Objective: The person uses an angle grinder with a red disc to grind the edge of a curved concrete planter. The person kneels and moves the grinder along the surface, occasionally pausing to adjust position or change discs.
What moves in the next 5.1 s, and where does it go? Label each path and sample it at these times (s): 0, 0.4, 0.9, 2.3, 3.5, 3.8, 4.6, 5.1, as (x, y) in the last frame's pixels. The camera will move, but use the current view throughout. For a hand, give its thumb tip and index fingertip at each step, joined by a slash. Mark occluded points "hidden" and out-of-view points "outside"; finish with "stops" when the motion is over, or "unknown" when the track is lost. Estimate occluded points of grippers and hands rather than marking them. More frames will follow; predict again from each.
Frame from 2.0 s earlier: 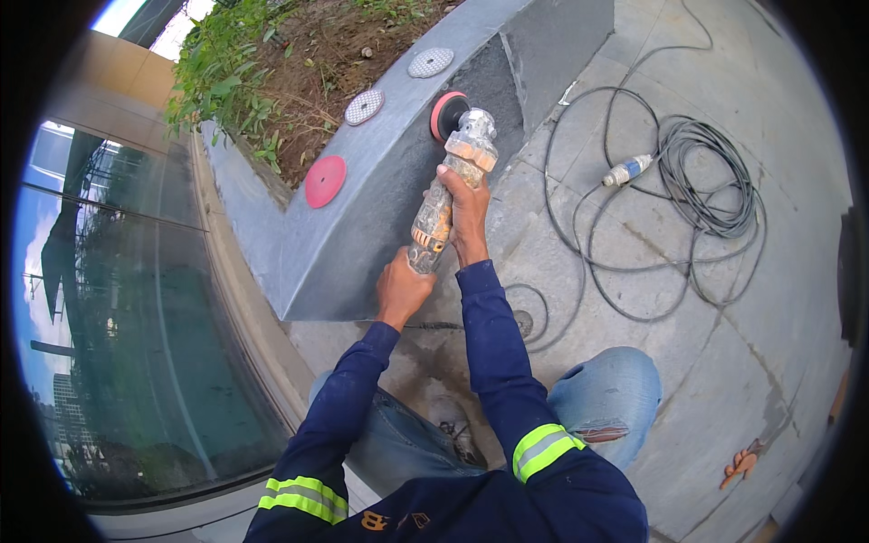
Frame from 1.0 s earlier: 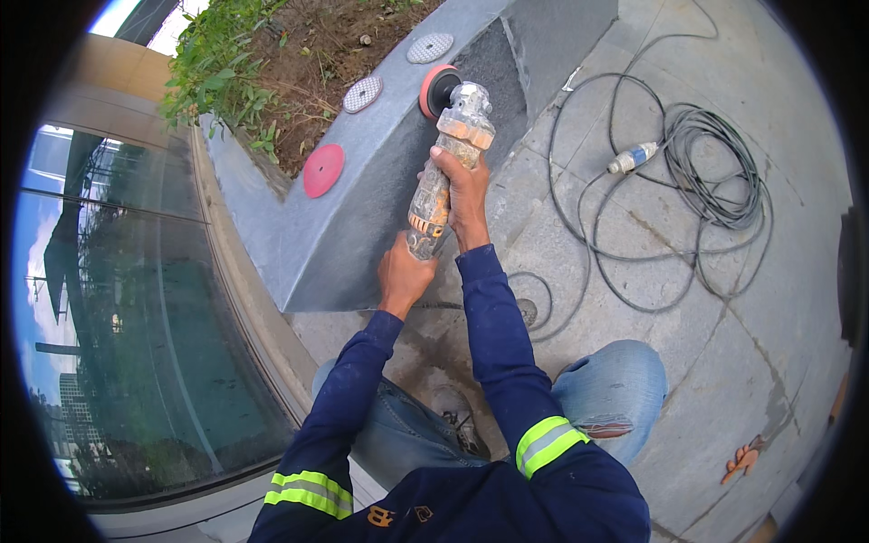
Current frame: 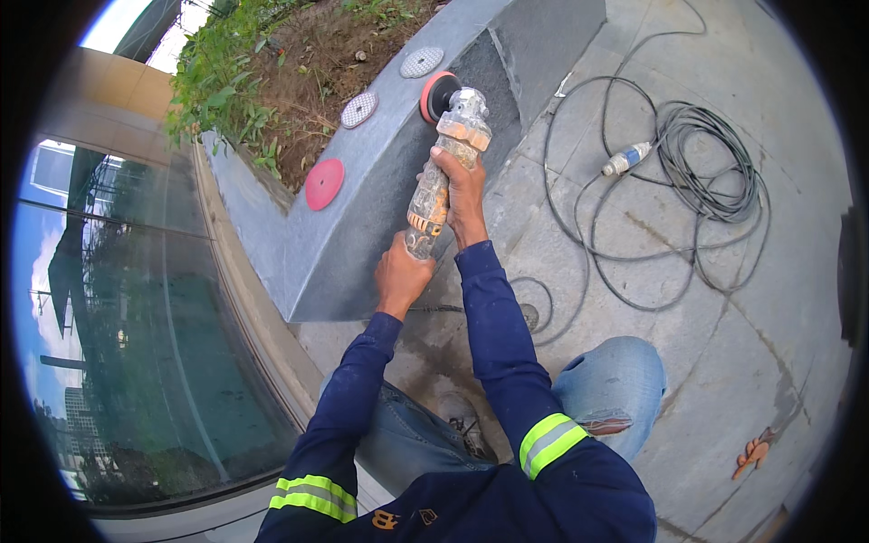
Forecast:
orange and silver angle grinder with red disc: (444, 166) (439, 177) (438, 187) (434, 221) (440, 231) (428, 230) (438, 231) (418, 238)
left hand: (428, 257)/(411, 238) (430, 271)/(413, 254) (429, 279)/(411, 258) (420, 307)/(403, 290) (284, 255)/(261, 268) unknown
right hand: (436, 152)/(445, 144) (429, 167)/(441, 154) (427, 179)/(438, 166) (421, 212)/(430, 205) (434, 210)/(442, 201) (418, 215)/(431, 200) (430, 213)/(439, 202) (405, 230)/(420, 213)

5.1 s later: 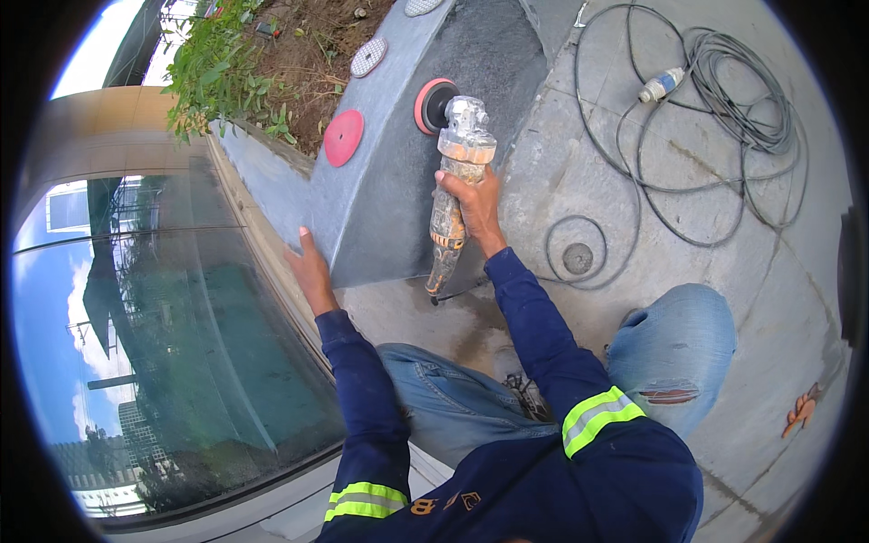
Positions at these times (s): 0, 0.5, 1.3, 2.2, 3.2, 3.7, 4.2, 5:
orange and silver angle grinder with red disc: (455, 183) (455, 179) (441, 200) (474, 137) (449, 171) (462, 130) (431, 195) (450, 173)
right hand: (440, 175)/(454, 157) (438, 169)/(450, 151) (421, 200)/(439, 173) (462, 118)/(472, 108) (430, 165)/(443, 144) (448, 116)/(460, 100) (408, 198)/(427, 168) (434, 165)/(446, 144)

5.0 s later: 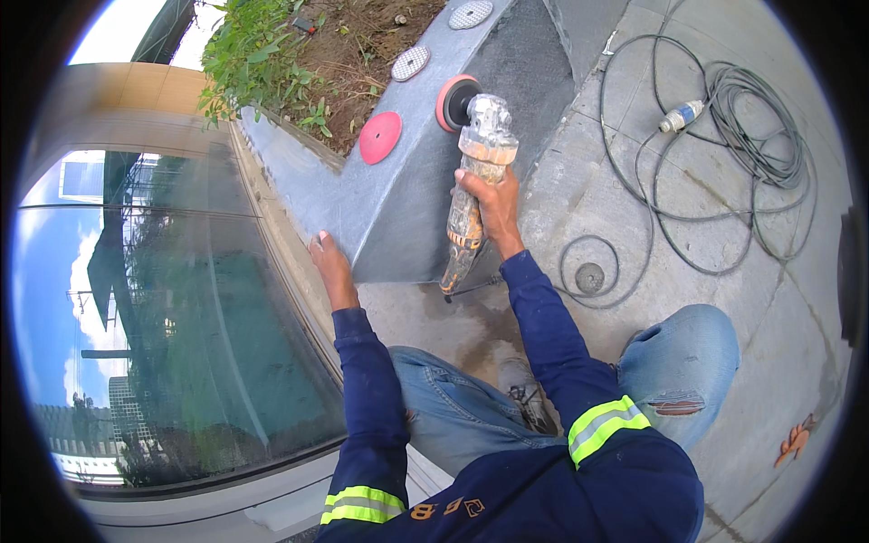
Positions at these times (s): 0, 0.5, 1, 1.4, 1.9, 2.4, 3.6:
orange and silver angle grinder with red disc: (475, 183) (450, 231) (482, 224) (465, 214) (460, 228) (448, 276) (456, 264)
left hand: (322, 233)/(316, 234) (265, 271)/(281, 260) (489, 291)/(458, 249) (460, 300)/(440, 270) (456, 309)/(439, 291) (446, 347)/(429, 329) (450, 335)/(431, 315)
right hand: (461, 174)/(473, 156) (433, 230)/(450, 205) (476, 212)/(482, 202) (459, 198)/(462, 193) (448, 226)/(449, 214) (433, 280)/(436, 268) (444, 261)/(444, 250)

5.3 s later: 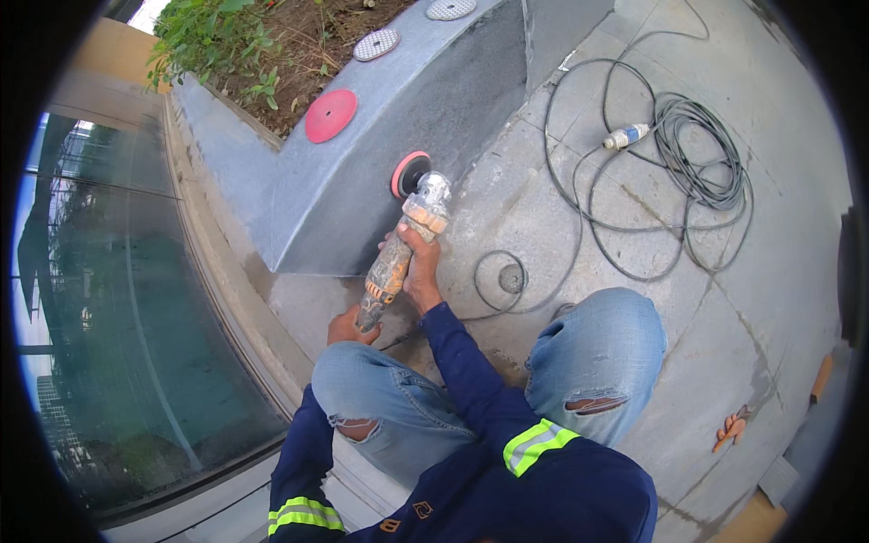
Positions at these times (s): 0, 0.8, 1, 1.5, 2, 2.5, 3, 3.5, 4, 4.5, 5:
orange and silver angle grinder with red disc: (406, 243) (404, 238) (414, 216) (412, 257) (410, 248) (385, 253) (382, 260) (386, 250) (389, 256) (388, 254) (395, 250)
left hand: (379, 325)/(365, 312) (386, 328)/(371, 315) (396, 307)/(380, 295) (394, 338)/(379, 324) (386, 331)/(372, 319) (372, 339)/(359, 327) (373, 344)/(362, 329) (377, 333)/(364, 322) stops
right hand: (402, 226)/(400, 223) (393, 234)/(390, 229) (410, 204)/(407, 200) (409, 239)/(407, 238) (405, 232)/(403, 229) (374, 245)/(377, 235) (370, 252)/(374, 243) (373, 250)/(373, 240) (376, 253)/(377, 244) (376, 249)/(377, 240) (385, 242)/(385, 233)

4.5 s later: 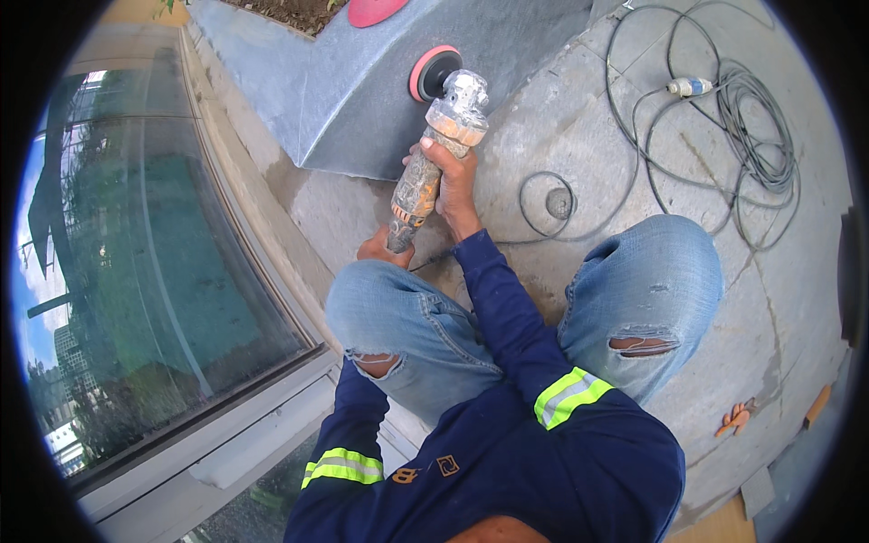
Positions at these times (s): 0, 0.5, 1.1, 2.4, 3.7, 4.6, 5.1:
orange and silver angle grinder with red disc: (436, 155) (444, 151) (448, 160) (454, 160) (480, 116) (560, 8) (524, 46)
left hand: (411, 244)/(398, 231) (413, 240)/(400, 231) (415, 244)/(403, 235) (421, 246)/(410, 231) (282, 95)/(294, 93) (309, 43)/(317, 45) (327, 51)/(330, 52)
right hand: (428, 144)/(427, 136) (438, 137)/(437, 130) (441, 144)/(441, 137) (439, 145)/(444, 137) (480, 97)/(476, 90) outside (521, 31)/(517, 27)

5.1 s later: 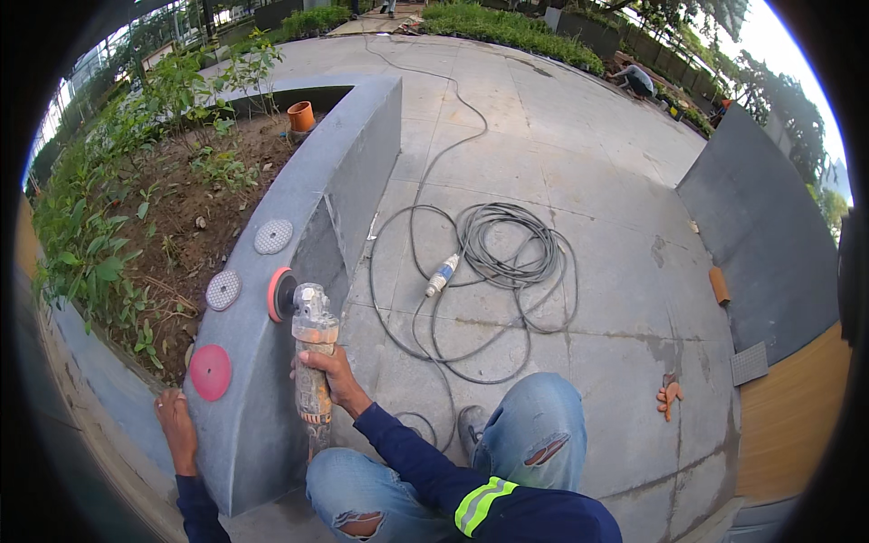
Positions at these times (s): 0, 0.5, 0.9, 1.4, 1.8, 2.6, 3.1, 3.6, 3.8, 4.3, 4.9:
orange and silver angle grinder with red disc: (312, 360) (323, 321) (321, 327) (332, 297) (324, 321) (330, 297) (332, 315) (341, 294) (328, 309) (337, 289) (341, 280)
left hand: (179, 398)/(180, 395) (178, 403)/(178, 398) (174, 410)/(173, 400) stops
right hand: (305, 352)/(300, 344) (316, 307)/(311, 302) (314, 318)/(308, 310) (328, 281)/(322, 279) (318, 311)/(311, 303) (322, 283)/(315, 278) (329, 299)/(321, 297) (337, 280)/(330, 281) (324, 295)/(317, 291) (333, 270)/(324, 271) (337, 261)/(328, 263)

